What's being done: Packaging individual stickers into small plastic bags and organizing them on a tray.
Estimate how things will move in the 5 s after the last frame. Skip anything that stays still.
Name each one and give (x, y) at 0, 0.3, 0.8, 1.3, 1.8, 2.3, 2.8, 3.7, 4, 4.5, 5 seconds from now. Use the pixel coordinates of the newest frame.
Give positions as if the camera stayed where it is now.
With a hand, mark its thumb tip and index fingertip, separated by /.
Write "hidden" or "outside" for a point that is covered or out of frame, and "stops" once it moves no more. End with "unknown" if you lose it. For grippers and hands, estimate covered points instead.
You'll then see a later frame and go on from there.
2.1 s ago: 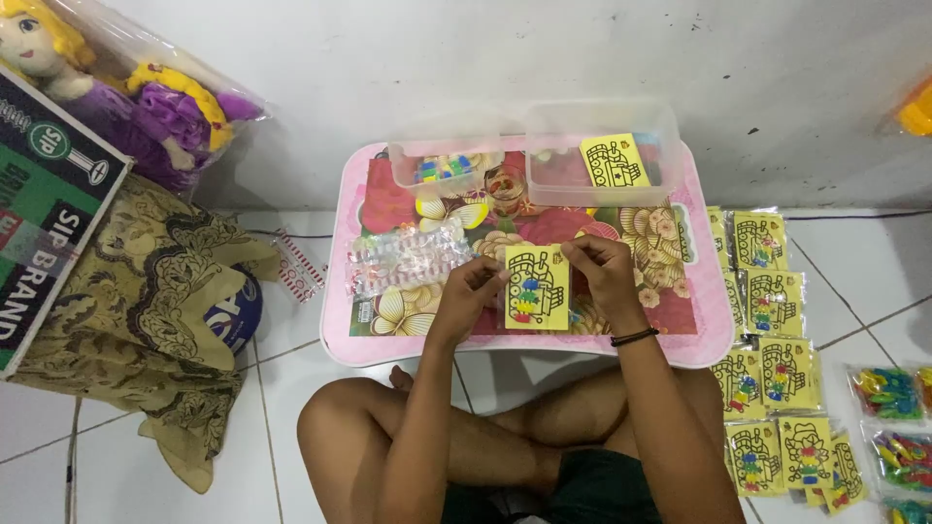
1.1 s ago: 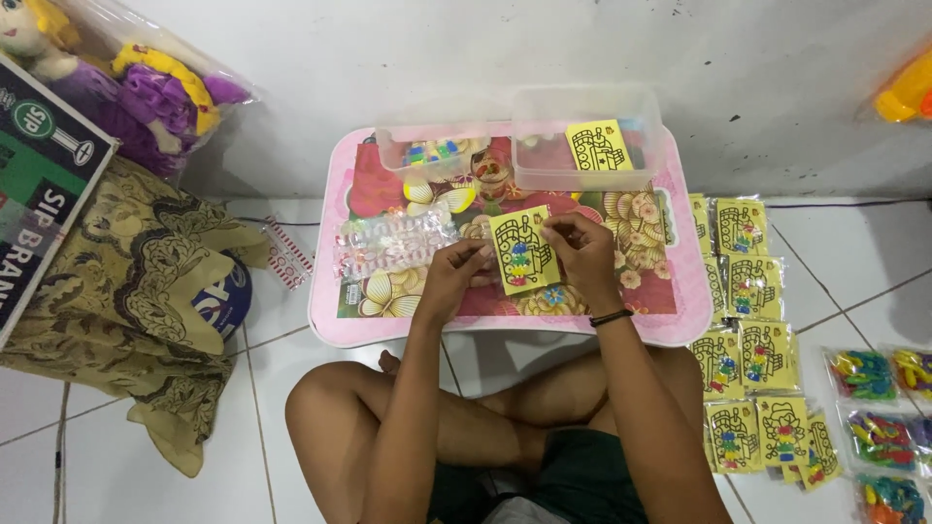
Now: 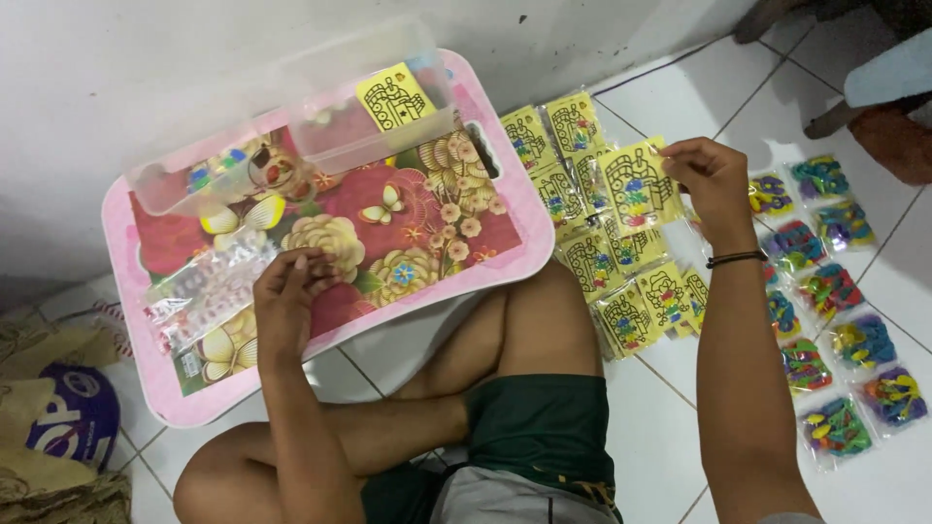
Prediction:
packaged yellow sticker card with colored pieces: (639, 185) (645, 202) (603, 176) stops
left hand: (300, 259)/(314, 251) (302, 261)/(317, 253) (303, 260)/(318, 254) (302, 258)/(318, 252) (269, 270)/(280, 265) (252, 288)/(218, 265) (245, 291)/(211, 269) (242, 293)/(214, 273) (243, 293)/(214, 273) (242, 292)/(218, 273) (245, 291)/(222, 275)
right hand: (666, 165)/(663, 151) (669, 187)/(668, 174) (581, 180)/(571, 175) (602, 173)/(597, 163) (467, 155)/(459, 150) (281, 251)/(275, 245) (257, 261)/(261, 251) (262, 253)/(260, 246) (258, 255)/(254, 232) (259, 248)/(253, 215) (277, 234)/(251, 224)

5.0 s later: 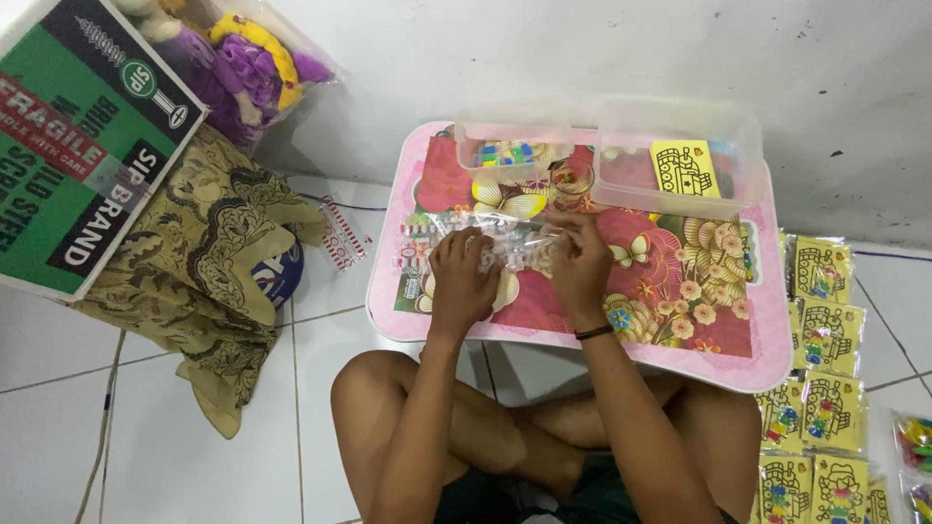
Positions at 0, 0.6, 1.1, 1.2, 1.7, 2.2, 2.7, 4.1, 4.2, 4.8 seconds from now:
clear plastic bag: (517, 240) (621, 245) (632, 233) (616, 242) (588, 266) (587, 277) (584, 260) (595, 294) stops
left hand: (501, 265)/(495, 243) (501, 264)/(498, 249) (508, 264)/(519, 259) (525, 269)/(538, 266) (553, 259)/(547, 256) (570, 285)/(568, 265) (551, 228)/(580, 243) (575, 280)/(572, 281) (577, 277)/(575, 279) (584, 272)/(583, 277)
right hand: (563, 238)/(555, 220) (665, 244)/(682, 233) (684, 238)/(699, 236) (667, 240)/(683, 238) (646, 249)/(661, 222) (603, 285)/(609, 243) (615, 277)/(614, 268) (657, 241)/(654, 236) (676, 234)/(674, 227) (681, 193)/(704, 162)

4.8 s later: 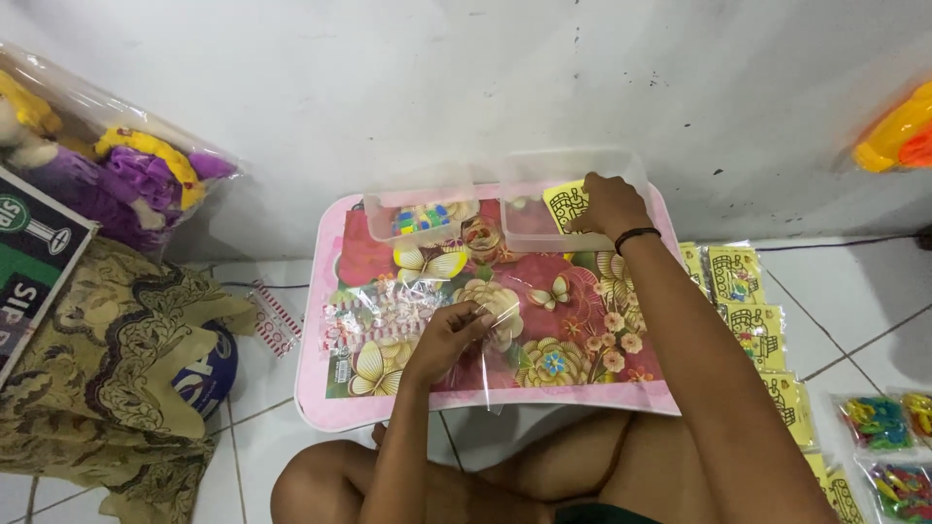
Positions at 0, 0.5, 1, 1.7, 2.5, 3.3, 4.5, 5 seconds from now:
clear plastic bag: (498, 342) (496, 342) (490, 338) (485, 339) (486, 340) (487, 347) (490, 353) (474, 332)
yellow tank sticker card: (572, 205) (570, 199) (579, 270) (590, 247) (548, 266) (529, 284) (521, 302) (565, 303)
left hand: (490, 321)/(491, 326) (489, 320)/(490, 326) (480, 317)/(478, 325) (480, 325)/(480, 325) (484, 325)/(483, 334) (484, 325)/(483, 342) (487, 329)/(488, 338) (434, 287)/(490, 311)
right hand: (574, 226)/(590, 194) (591, 200)/(602, 179) (589, 265)/(586, 233) (580, 272)/(586, 264) (548, 293)/(582, 226) (553, 281)/(552, 278) (539, 304)/(540, 280) (584, 309)/(579, 294)

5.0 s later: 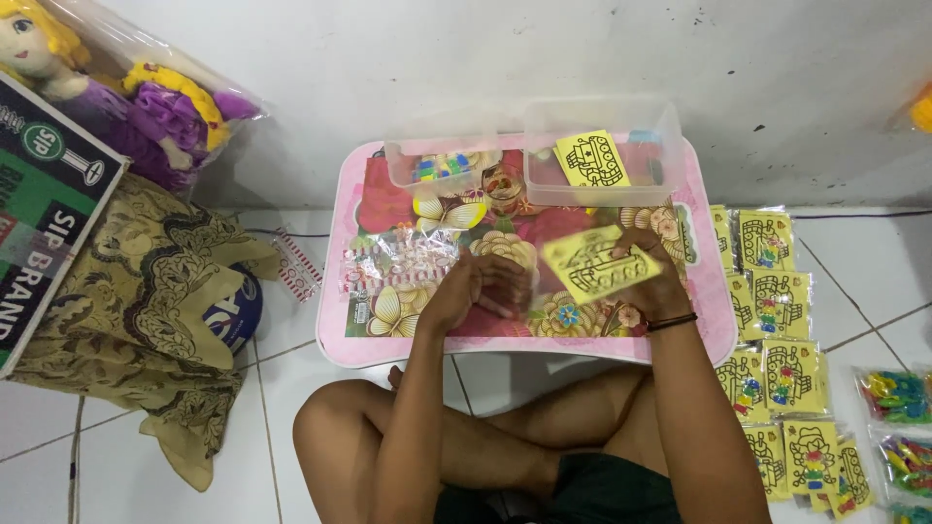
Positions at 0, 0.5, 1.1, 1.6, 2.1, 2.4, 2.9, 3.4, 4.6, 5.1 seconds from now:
clear plastic bag: (502, 288) (502, 281) (507, 276) (521, 269) (539, 260) (541, 262) (543, 264) (538, 258) (538, 260) (515, 262)
yellow tank sticker card: (599, 262) (575, 272) (579, 245) (554, 251) (538, 257) (538, 260) (542, 264) (534, 257) (517, 263) (494, 266)
left hand: (466, 241)/(520, 269) (430, 239)/(513, 264) (502, 268)/(513, 271) (504, 269)/(514, 267) (509, 274)/(514, 266) (509, 277)/(513, 267) (511, 279)/(517, 268) (510, 274)/(512, 265) (511, 277)/(509, 268) (492, 277)/(489, 270)
right hand: (619, 268)/(614, 253) (627, 272)/(582, 253) (586, 242)/(601, 209) (584, 236)/(587, 223) (579, 238)/(579, 229) (582, 242)/(580, 244) (581, 242)/(581, 248) (575, 253)/(579, 242) (589, 244)/(585, 247) (611, 228)/(589, 232)

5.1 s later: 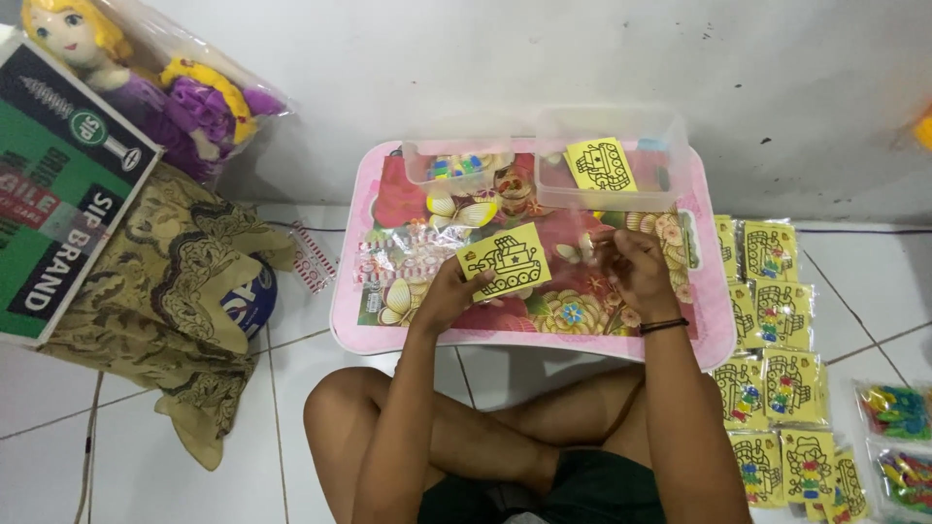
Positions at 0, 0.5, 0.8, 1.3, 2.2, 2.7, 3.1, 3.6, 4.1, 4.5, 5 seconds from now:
clear plastic bag: (524, 259) (498, 252) (498, 258) (494, 256) (491, 251) (500, 259) stops
yellow tank sticker card: (504, 262) (478, 258) (480, 263) (478, 261) (474, 255) (482, 263) stops
strip of small colored pieces: hidden hidden hidden (459, 165) (550, 144) (573, 246) (556, 246) (564, 253) (550, 256) (552, 262) (537, 252)
left hand: (501, 273)/(499, 266) (467, 267)/(469, 259) (471, 271)/(474, 263) (468, 267)/(473, 263) (467, 263)/(472, 261) (471, 270)/(470, 268) (475, 272)/(475, 267) (476, 270)/(475, 267) (476, 273)/(478, 268) stops
right hand: (618, 230)/(597, 233) (579, 195)/(572, 195) (489, 147)/(485, 139) (475, 175)/(468, 162) (547, 151)/(543, 131) (580, 244)/(574, 230) (557, 244)/(556, 231) (568, 254)/(564, 239) (552, 255)/(552, 244) (555, 264)/(556, 249) (544, 257)/(543, 239)

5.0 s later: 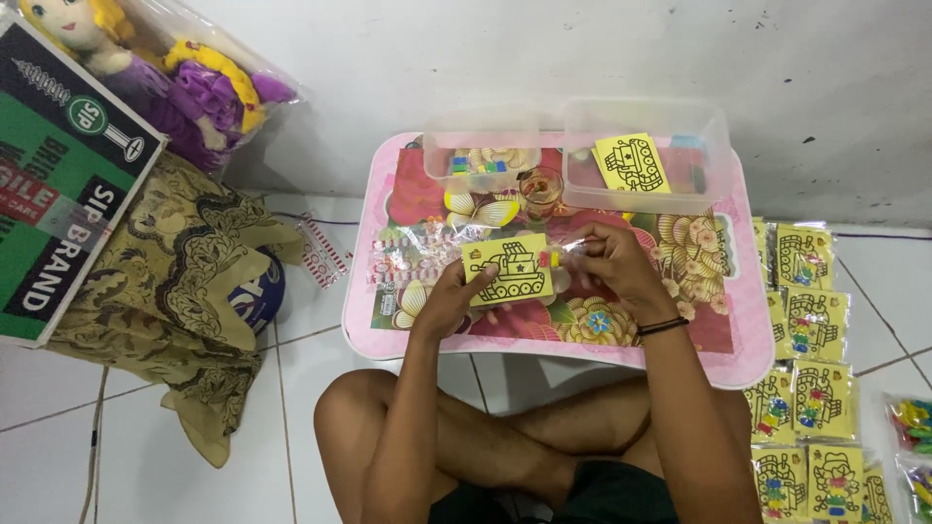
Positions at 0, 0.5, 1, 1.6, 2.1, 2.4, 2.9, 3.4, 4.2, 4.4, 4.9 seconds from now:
strip of small colored pieces: (562, 256) (562, 260) (558, 263) (531, 270) (528, 270) (506, 267) (507, 269) (501, 267) (488, 254) stops
left hand: (495, 272)/(503, 267) (496, 279)/(506, 269) (501, 286)/(510, 276) (500, 286)/(504, 282) (502, 283)/(504, 280) (502, 284)/(506, 278) (503, 283)/(510, 280) (500, 282)/(508, 280) (479, 252)/(480, 260) stops
right hand: (569, 262)/(569, 243) (542, 270)/(544, 235) (544, 282)/(549, 263) (523, 285)/(544, 274) (537, 283)/(540, 280) (515, 273)/(529, 273) (523, 271)/(526, 260) (522, 268)/(530, 268) (585, 213)/(556, 192) (569, 206)/(559, 202) (561, 202)/(556, 202)

